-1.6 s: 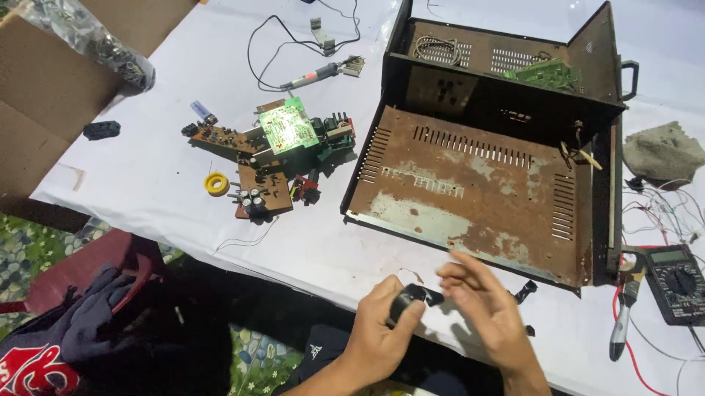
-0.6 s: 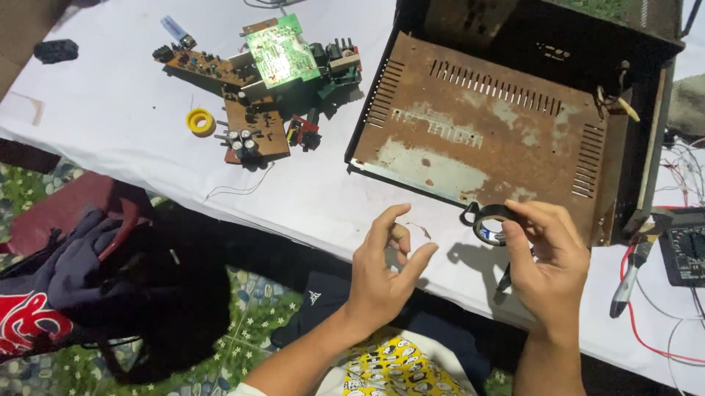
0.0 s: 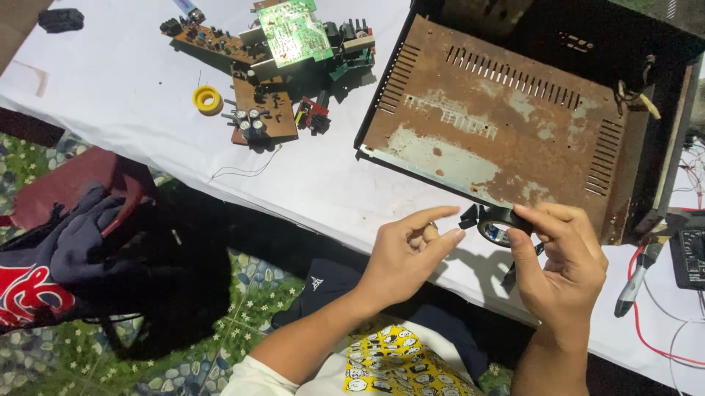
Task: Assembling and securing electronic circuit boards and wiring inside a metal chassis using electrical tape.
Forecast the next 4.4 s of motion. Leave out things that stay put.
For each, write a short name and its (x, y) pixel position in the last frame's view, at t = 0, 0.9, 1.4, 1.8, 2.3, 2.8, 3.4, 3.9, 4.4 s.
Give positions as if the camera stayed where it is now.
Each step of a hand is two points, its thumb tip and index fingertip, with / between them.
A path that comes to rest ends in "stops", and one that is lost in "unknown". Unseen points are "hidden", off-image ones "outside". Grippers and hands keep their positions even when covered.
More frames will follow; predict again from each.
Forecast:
roll of black electrical tape: (503, 227) (497, 231) (497, 237) (492, 241) (497, 236) (491, 236) (489, 237) (520, 235) (510, 239)
left hand: (455, 241)/(458, 214) (442, 239)/(442, 216) (455, 255)/(454, 220) (449, 238)/(445, 206) (449, 254)/(451, 244) (457, 256)/(458, 243) (453, 253)/(456, 248) (446, 270)/(457, 256) (462, 268)/(442, 223)
right hand: (510, 232)/(524, 209) (505, 234)/(516, 213) (505, 239)/(515, 216) (501, 243)/(509, 222) (508, 238)/(515, 218) (502, 238)/(510, 219) (500, 239)/(506, 220) (538, 225)/(539, 214) (522, 234)/(523, 220)

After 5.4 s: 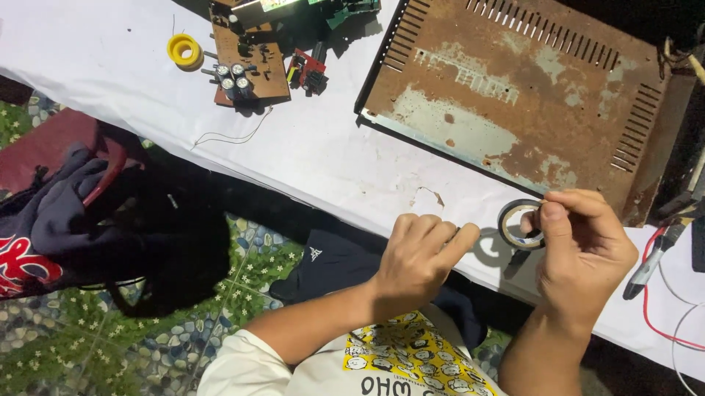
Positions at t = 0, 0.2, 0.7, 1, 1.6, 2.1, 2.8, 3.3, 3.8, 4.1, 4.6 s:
roll of black electrical tape: (523, 224) (516, 225) (530, 214) (532, 214) (604, 212) (535, 217) (524, 223) (499, 232) (460, 244) (472, 217) (472, 217)
short strip of black tape: hidden hidden hidden hidden hidden hidden hidden hidden hidden (430, 185) (458, 178)
left hand: (460, 245)/(476, 226) (457, 230)/(468, 217) (445, 233)/(461, 217) (459, 234)/(460, 219) (442, 232)/(392, 174) (514, 235)/(506, 190) (487, 234)/(493, 220) (458, 233)/(474, 210) (381, 195)/(390, 192) (419, 172)/(442, 154) (447, 181)/(468, 160)
right hand: (550, 206)/(553, 199) (532, 210)/(542, 183) (533, 214)/(539, 188) (536, 209)/(546, 187) (613, 208)/(631, 187) (541, 214)/(561, 193) (531, 220)/(551, 200) (502, 234)/(516, 213) (462, 245)/(464, 226) (483, 220)/(499, 184) (458, 184)/(453, 163)

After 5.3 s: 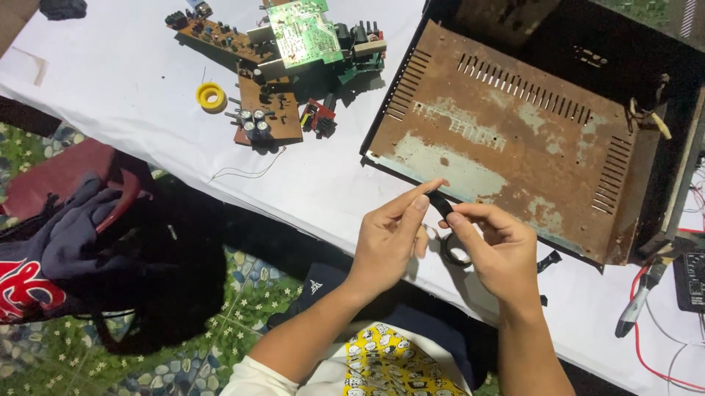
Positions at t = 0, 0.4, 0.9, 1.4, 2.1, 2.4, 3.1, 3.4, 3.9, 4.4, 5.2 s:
short strip of black tape: (439, 204) (492, 161) hidden hidden hidden hidden hidden hidden hidden hidden hidden
left hand: (424, 199)/(442, 178) (337, 166)/(307, 122) (458, 98)/(456, 82) (464, 49)/(463, 1) (474, 39)/outside (473, 40)/outside (469, 40)/outside (471, 41)/outside (469, 52)/(463, 1) (468, 53)/(461, 2) (463, 31)/outside
right hand: (447, 221)/(449, 210) (509, 174)/(509, 160) (502, 17)/(504, 17) outside outside outside outside outside outside outside outside

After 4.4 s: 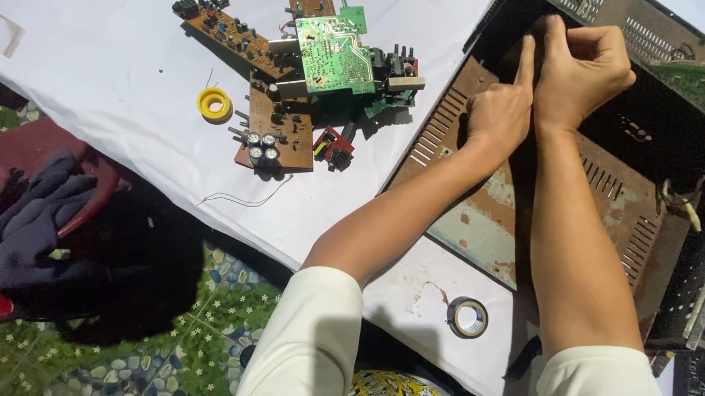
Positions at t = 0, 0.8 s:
left hand: (511, 90)/(521, 35) (511, 65)/(537, 16)

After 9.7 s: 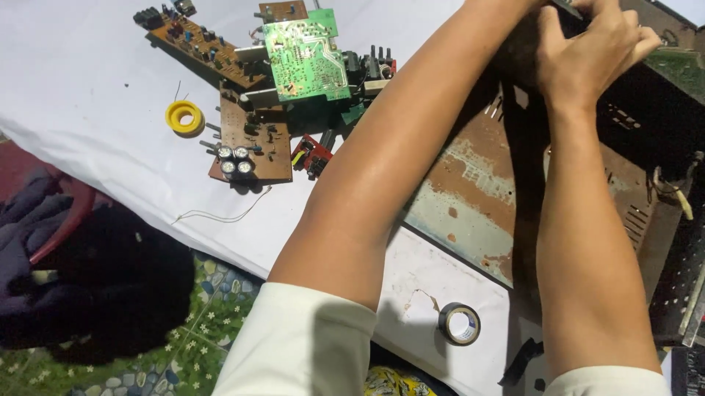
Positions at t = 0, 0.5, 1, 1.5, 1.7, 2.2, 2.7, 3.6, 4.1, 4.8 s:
right hand: (551, 4)/(575, 11) (550, 4)/(573, 16) (545, 5)/(569, 16) (528, 3)/(562, 15) outside/(573, 7) (591, 26)/outside (635, 53)/(638, 15) (608, 30)/(619, 14) (612, 35)/(619, 4) (493, 352)/(503, 315)

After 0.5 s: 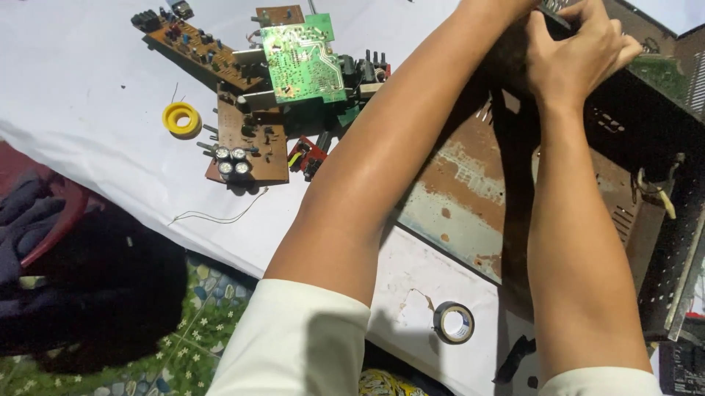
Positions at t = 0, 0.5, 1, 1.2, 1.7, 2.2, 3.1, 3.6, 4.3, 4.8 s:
roll of black electrical tape: (454, 322) (454, 322) (454, 322) (454, 322) (454, 322) (454, 322) (454, 322) (454, 322) (454, 322) (441, 329)
right hand: (542, 12)/(565, 23) (537, 12)/(561, 23) (522, 10)/(554, 22) (530, 0)/(565, 14) (582, 32)/(581, 3) (624, 58)/(626, 23) (597, 36)/(607, 22) (601, 41)/(607, 11) (489, 350)/(499, 312) (439, 384)/(450, 342)

